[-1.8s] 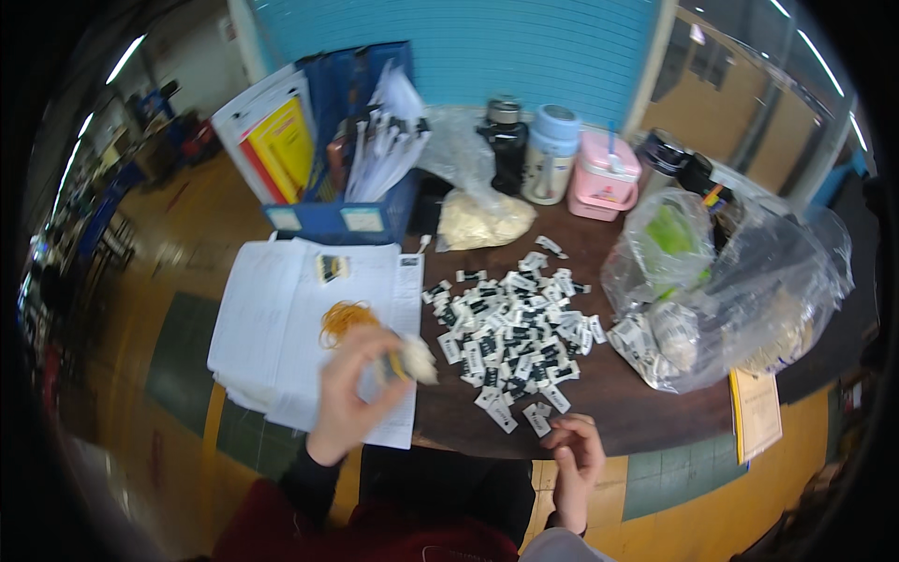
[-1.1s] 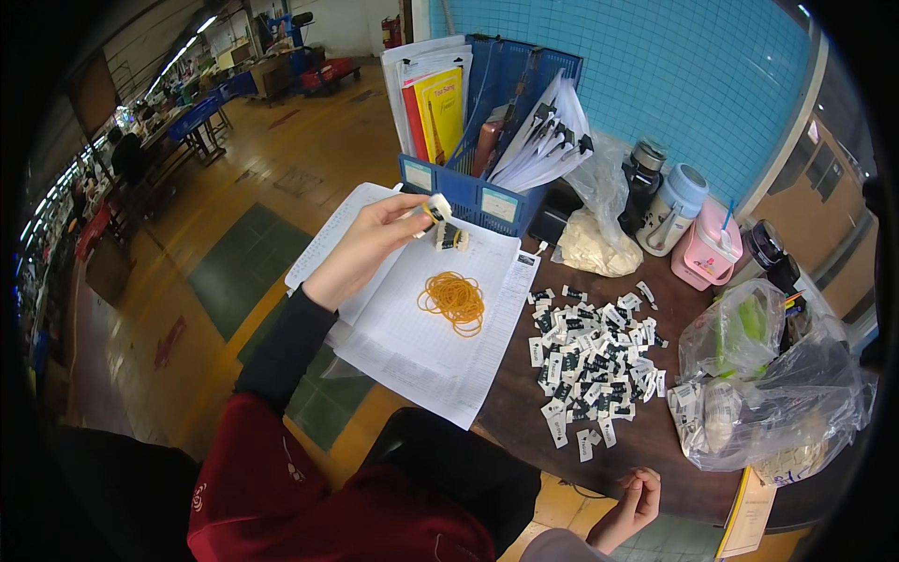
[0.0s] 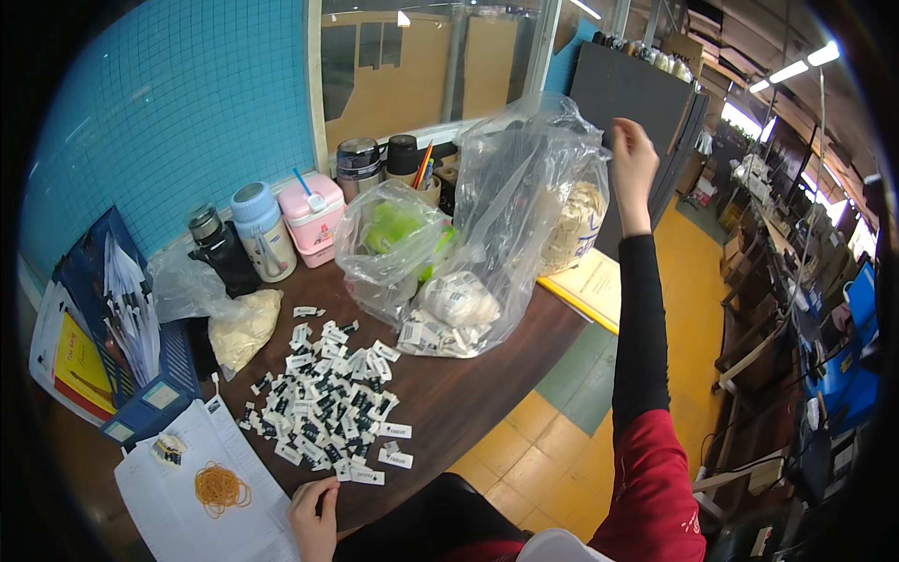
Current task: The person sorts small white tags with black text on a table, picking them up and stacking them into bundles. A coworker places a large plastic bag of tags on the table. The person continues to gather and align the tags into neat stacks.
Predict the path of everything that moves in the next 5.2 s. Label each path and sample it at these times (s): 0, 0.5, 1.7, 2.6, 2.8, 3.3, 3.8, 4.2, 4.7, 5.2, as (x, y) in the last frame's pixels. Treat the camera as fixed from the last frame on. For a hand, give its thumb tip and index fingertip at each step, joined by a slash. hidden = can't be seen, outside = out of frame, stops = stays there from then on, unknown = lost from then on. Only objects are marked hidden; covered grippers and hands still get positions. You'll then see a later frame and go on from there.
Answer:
left hand: (331, 491)/(332, 485) (332, 492)/(332, 488) (328, 488)/(324, 475) (344, 480)/(354, 468) (349, 482)/(348, 470) (352, 484)/(342, 466) (348, 478)/(337, 461) (350, 474)/(332, 458) (344, 474)/(321, 460) (348, 474)/(328, 458)
right hand: (618, 131)/(615, 124) (574, 195)/(569, 187) (586, 244)/(584, 228) (364, 457)/(349, 454) (362, 464)/(343, 455) (366, 461)/(359, 458) (365, 455)/(369, 460) (367, 455)/(375, 461) (368, 463)/(369, 461) (371, 461)/(372, 461)

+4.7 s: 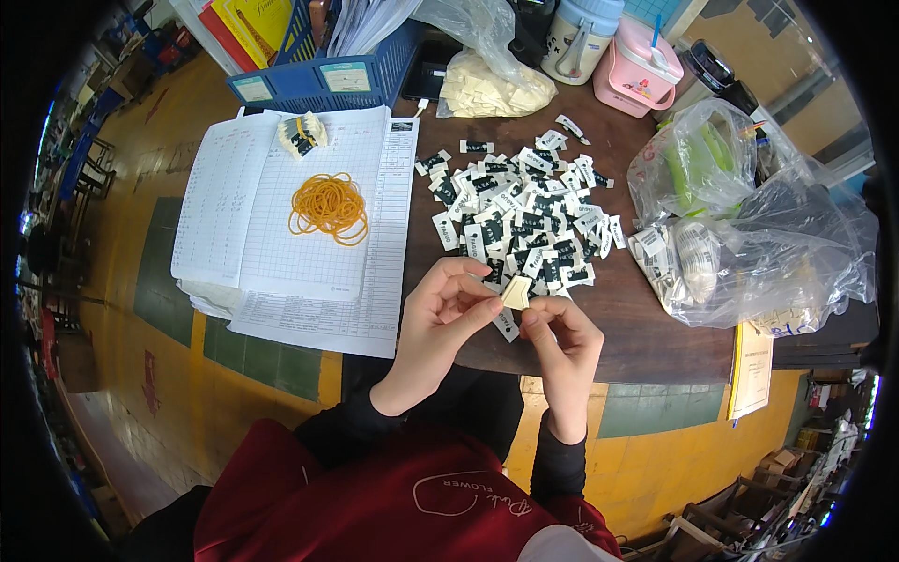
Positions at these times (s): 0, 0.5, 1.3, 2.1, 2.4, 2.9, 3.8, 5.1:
small cream folded label: (517, 292) (521, 298) (602, 187) stops
left hand: (496, 306)/(486, 272) (498, 308)/(493, 275) (450, 315)/(456, 298) (349, 233)/(351, 193) (322, 210)/(326, 194) (324, 192)/(327, 158) (280, 189)/(284, 168) (604, 192)/(599, 170)
right hand: (523, 314)/(524, 313) (527, 315)/(527, 316) (610, 256)/(608, 273) (605, 273)/(602, 280) (604, 274)/(602, 279) (601, 272)/(601, 272) (586, 280)/(587, 277) (591, 279)/(591, 279)

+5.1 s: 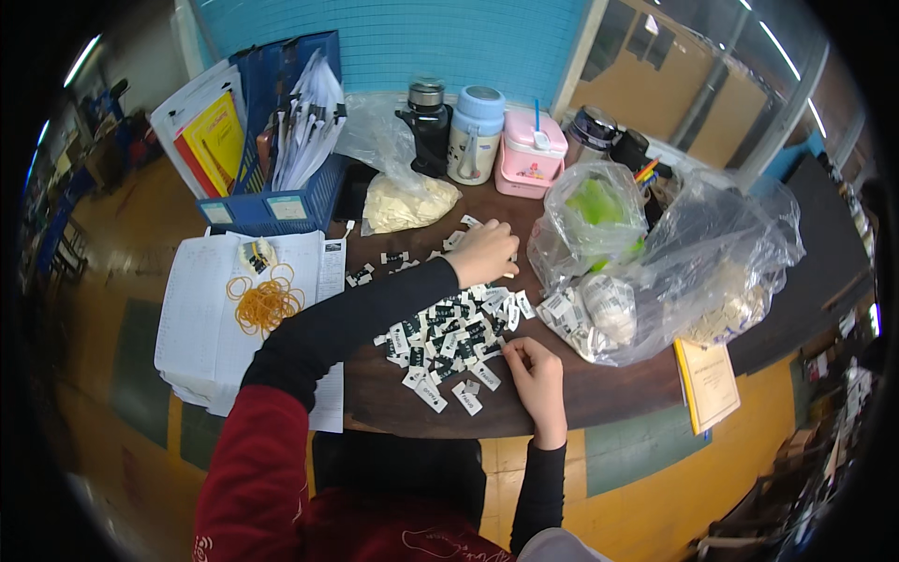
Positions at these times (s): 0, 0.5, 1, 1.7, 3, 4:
left hand: (512, 273)/(507, 255) (511, 281)/(509, 264) (507, 287)/(507, 267) (498, 286)/(499, 269) (393, 115)/(380, 109) (407, 114)/(406, 92)

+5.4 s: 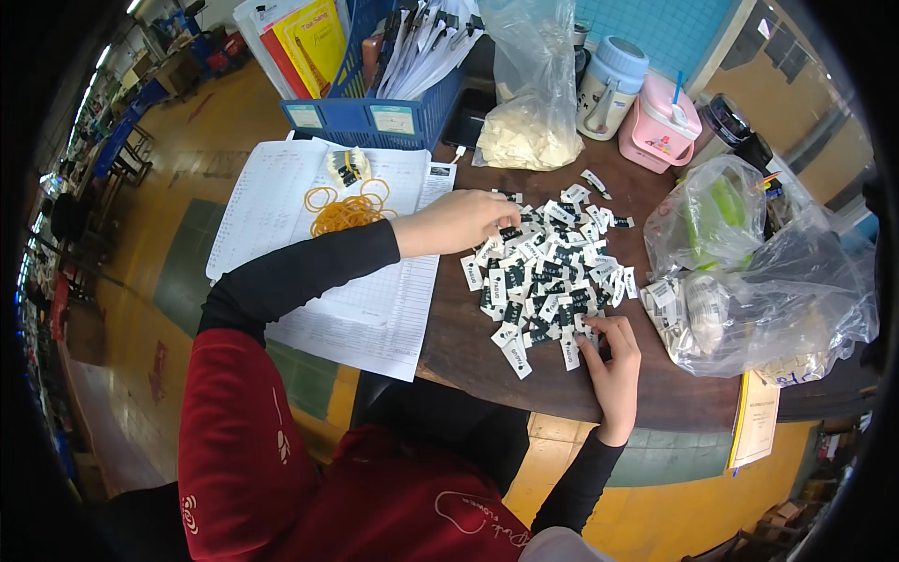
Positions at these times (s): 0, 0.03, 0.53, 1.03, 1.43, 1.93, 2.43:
white tag with black band: hidden hidden (517, 221) (523, 188) (519, 194) hidden hidden
white tag with black text: hidden hidden hidden hidden (548, 224) (588, 229) (554, 241)
left hand: (501, 244)/(514, 224) (504, 240)/(514, 218) (524, 243)/(514, 219) (535, 206)/(538, 206) (531, 209)/(540, 204) (526, 213)/(523, 181) (534, 234)/(545, 226)
right hand: (583, 339)/(590, 322) (584, 338)/(591, 321) (588, 333)/(592, 318) (584, 262)/(591, 254) (545, 233)/(555, 236) (582, 236)/(587, 236) (564, 257)/(567, 249)

